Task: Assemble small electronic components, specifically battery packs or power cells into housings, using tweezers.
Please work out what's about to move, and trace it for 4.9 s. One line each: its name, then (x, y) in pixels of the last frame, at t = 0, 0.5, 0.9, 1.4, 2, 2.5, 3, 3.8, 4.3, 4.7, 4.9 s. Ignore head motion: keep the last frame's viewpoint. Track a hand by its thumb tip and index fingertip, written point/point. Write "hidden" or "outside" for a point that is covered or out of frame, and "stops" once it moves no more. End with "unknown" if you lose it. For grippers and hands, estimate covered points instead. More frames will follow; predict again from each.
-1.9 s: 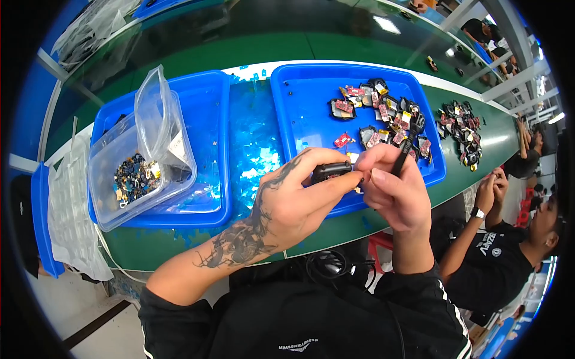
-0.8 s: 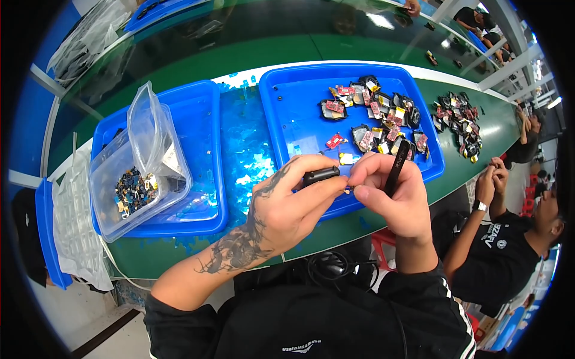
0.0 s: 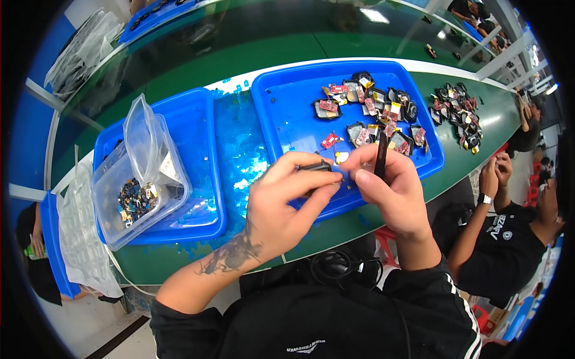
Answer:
black tweezers: (381, 160) (375, 162) (368, 187) (406, 172) (408, 202) (403, 207) (392, 240) (411, 197) (392, 165) (392, 158) (402, 147)
black housing with circuit board and battery: (316, 169) (322, 168) (323, 183) (320, 178) (326, 173) (320, 170) (328, 181) (332, 176) (326, 168) (326, 167) (324, 159)
left hand: (331, 191)/(336, 176) (319, 170)/(328, 158) (325, 176)/(331, 170) (314, 160)/(323, 167) (315, 168)/(324, 174) (309, 177)/(320, 178) (330, 205)/(336, 198) (323, 176)/(334, 146) (331, 198)/(326, 144) (330, 190)/(326, 140) (328, 178)/(328, 136)
right hand: (352, 179)/(346, 170) (344, 171)/(342, 153) (348, 166)/(345, 159) (411, 171)/(382, 160) (383, 220)/(381, 194) (367, 210)/(372, 188) (356, 250)/(378, 234) (365, 187)/(379, 175) (366, 163)/(374, 151) (363, 160)/(367, 149) (376, 155)/(379, 139)

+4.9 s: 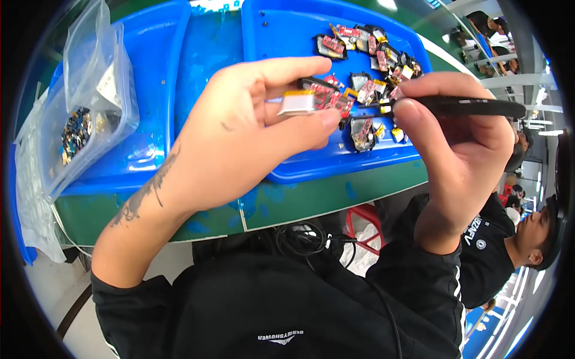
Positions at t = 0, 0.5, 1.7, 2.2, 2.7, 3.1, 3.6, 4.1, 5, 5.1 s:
black tweezers: (438, 107) (465, 146) (409, 149) (397, 131) (394, 121) (414, 114) (436, 154) (402, 157) (414, 142) (417, 139)
black housing with circuit board and battery: (323, 99) (338, 132) (329, 138) (323, 137) (318, 127) (318, 125) (312, 110) (314, 114) (329, 115) (331, 114)
left hand: (327, 124)/(331, 73) (335, 152)/(358, 98) (321, 126)/(320, 113) (323, 113)/(326, 116) (330, 145)/(321, 125) (330, 134)/(332, 119) (323, 121)/(328, 106) (327, 126)/(331, 108) (333, 151)/(335, 61) (335, 154)/(337, 64)
right hand: (401, 108)/(409, 89) (463, 142)/(454, 124) (344, 160)/(356, 134) (341, 151)/(342, 135) (344, 149)/(350, 137) (379, 131)/(370, 127) (438, 162)/(422, 132) (399, 164)/(400, 136) (421, 143)/(404, 125) (418, 146)/(405, 128)

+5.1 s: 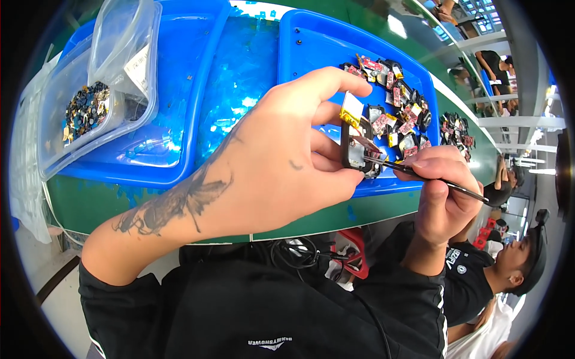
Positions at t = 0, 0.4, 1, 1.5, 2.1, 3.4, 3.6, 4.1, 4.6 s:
black tweezers: (426, 177) (432, 187) (443, 197) (409, 198) (412, 199) (403, 164) (402, 169) (403, 153) (389, 14)
black housing with circuit board and battery: (358, 144) (361, 150) (347, 148) (347, 154) (343, 160) (337, 148) (333, 146) (340, 142) (359, 21)
left hand: (358, 181)/(370, 98) (362, 195)/(366, 116) (350, 195)/(360, 106) (352, 196)/(358, 104) (348, 197)/(359, 114) (343, 173)/(357, 113) (339, 163)/(351, 117) (344, 159)/(351, 116) (338, 180)/(373, 165)
right hand: (427, 183)/(416, 164) (423, 195)/(417, 175) (464, 216)/(443, 185) (408, 203)/(408, 183) (416, 193)/(408, 173) (353, 166)/(371, 163) (349, 169)/(368, 155) (351, 160)/(367, 150) (367, 22)/(371, 24)

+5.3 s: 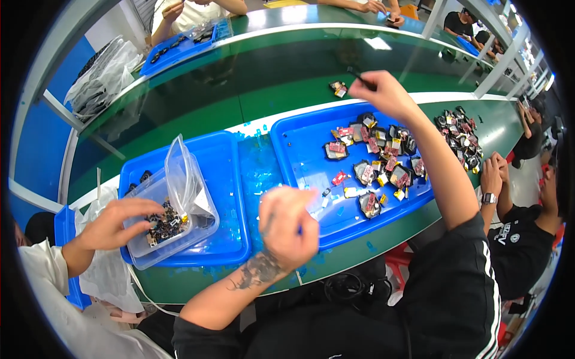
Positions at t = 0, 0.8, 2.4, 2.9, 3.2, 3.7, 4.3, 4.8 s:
black tweezers: (364, 82) (359, 150) (342, 195) (349, 188) (351, 188) (349, 193) (350, 179) (336, 186)
red circuit board with wired battery: (339, 179) (339, 179) (328, 209) (330, 205) (331, 202) (335, 209) hidden hidden
left hand: (299, 212)/(309, 196) (304, 199)/(304, 180) (331, 207)/(329, 193) (320, 203)/(318, 194) (323, 200)/(323, 191) (324, 206)/(321, 197) (338, 207)/(343, 200) (343, 215)/(346, 209)
right hand: (351, 96)/(355, 97) (352, 163)/(354, 155) (335, 202)/(338, 194) (332, 198)/(335, 196) (332, 197)/(337, 194) (332, 200)/(334, 198) (344, 175)/(343, 163) (322, 171)/(318, 161)

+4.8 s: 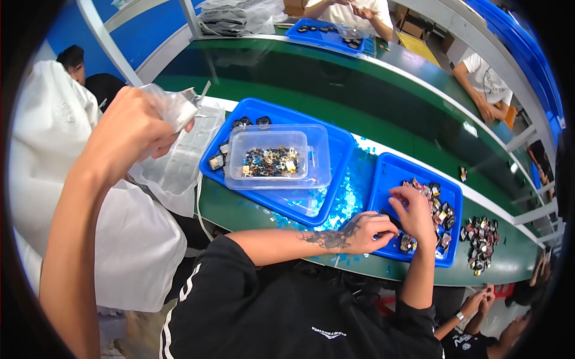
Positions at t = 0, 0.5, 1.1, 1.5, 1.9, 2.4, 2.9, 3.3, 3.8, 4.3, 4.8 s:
clear plastic bag with label: (175, 108) (175, 108) (175, 108) (175, 108) (175, 108) (175, 108) (175, 108) (175, 108) (314, 160) (308, 159) (325, 146)
left hand: (389, 237)/(394, 234) (385, 219)/(388, 215) (380, 208)/(383, 206) (380, 214)/(384, 209) (384, 219)/(388, 214) (386, 222)/(390, 218) (387, 221)/(391, 217) (384, 220)/(388, 215) (384, 224)/(388, 215) (382, 222)/(385, 210) (389, 217)/(391, 214)
right hand: (394, 201)/(395, 193) (426, 223)/(428, 217) (432, 246)/(435, 242) (398, 224)/(403, 216) (397, 216)/(401, 209) (402, 208)/(407, 199) (410, 182)/(410, 178) (387, 160)/(385, 154) (313, 149)/(309, 136) (310, 142)/(306, 134) (342, 147)/(342, 140)

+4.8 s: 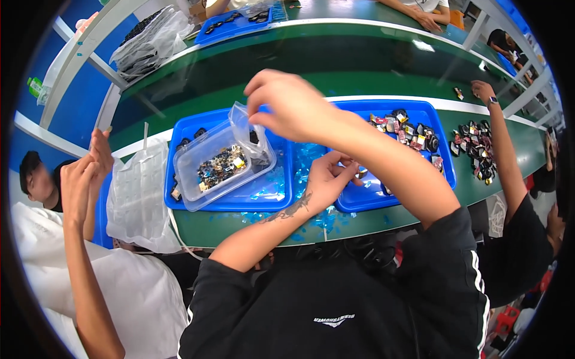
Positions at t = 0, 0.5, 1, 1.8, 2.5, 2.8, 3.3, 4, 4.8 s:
left hand: (356, 167)/(358, 162) (351, 170)/(355, 162) (353, 177)/(358, 169) (354, 179)/(359, 170) stops
right hand: (264, 123)/(262, 116) (370, 171)/(372, 162) (362, 173)/(366, 164) (363, 178)/(367, 171) (364, 179)/(369, 173) (364, 177)/(369, 171) (364, 181)/(370, 174) stops

